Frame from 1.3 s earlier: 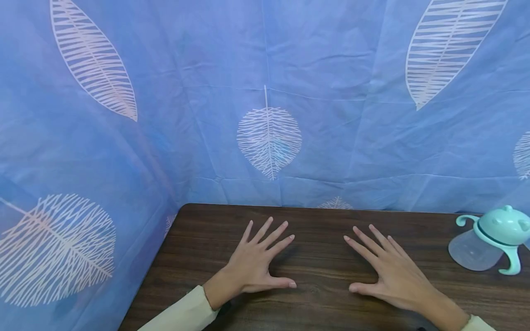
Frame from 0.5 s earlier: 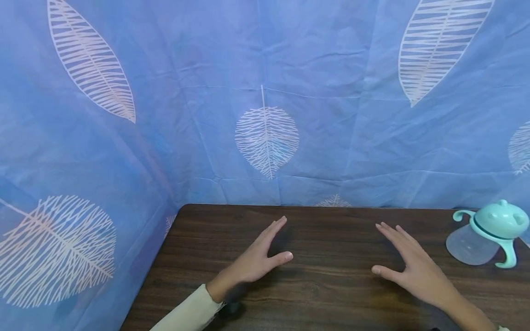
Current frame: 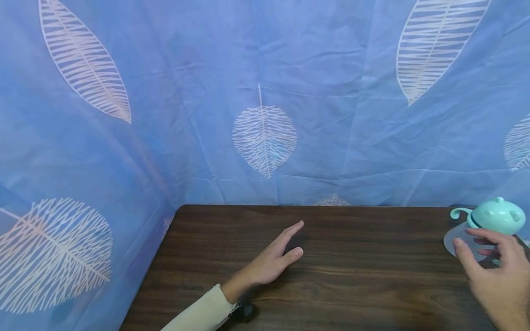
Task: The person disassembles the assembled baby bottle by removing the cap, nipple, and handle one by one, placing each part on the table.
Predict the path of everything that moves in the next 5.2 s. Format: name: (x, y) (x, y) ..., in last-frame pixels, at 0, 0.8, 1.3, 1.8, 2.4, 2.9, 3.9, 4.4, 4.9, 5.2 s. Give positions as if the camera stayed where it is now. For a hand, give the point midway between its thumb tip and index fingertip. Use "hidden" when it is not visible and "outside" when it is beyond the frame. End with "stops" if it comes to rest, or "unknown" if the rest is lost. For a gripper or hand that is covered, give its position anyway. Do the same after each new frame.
clear baby bottle with mint handles: (467, 237) (469, 241) (457, 238) (423, 240) (377, 245) (349, 247) (323, 252) (324, 254) (327, 256) (326, 258)
mint bottle cap with ears: (499, 215) (499, 215) (484, 214) (444, 216) (390, 221) (358, 219) (326, 222) stops
left hand: (309, 233) (351, 241) (368, 245) (367, 244) (355, 238) (341, 227) (332, 222) stops
right hand: (470, 231) (514, 223) (494, 219) (453, 223) (397, 226) (365, 226) (336, 226) (327, 213) stops

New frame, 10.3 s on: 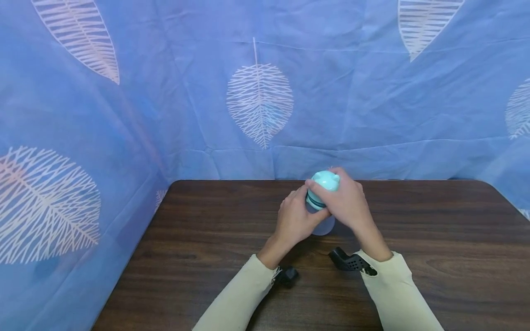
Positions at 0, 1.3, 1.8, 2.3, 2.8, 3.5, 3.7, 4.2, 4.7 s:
mint bottle cap with ears: (325, 182) (324, 186) (325, 185) (329, 180) (339, 173) (355, 170) (359, 169) (367, 171) (371, 176)
right hand: (324, 177) (330, 186) (331, 185) (335, 181) (345, 174) (361, 171) (364, 169) (374, 170) (377, 175)

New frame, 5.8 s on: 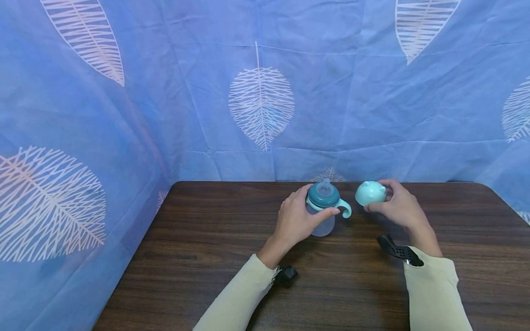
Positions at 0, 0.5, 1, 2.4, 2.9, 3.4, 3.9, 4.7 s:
mint bottle cap with ears: (370, 194) (371, 199) (370, 203) (369, 211) (380, 203) stops
right hand: (378, 194) (379, 201) (380, 206) (381, 203) (371, 186) (352, 180) (332, 186) (325, 191)

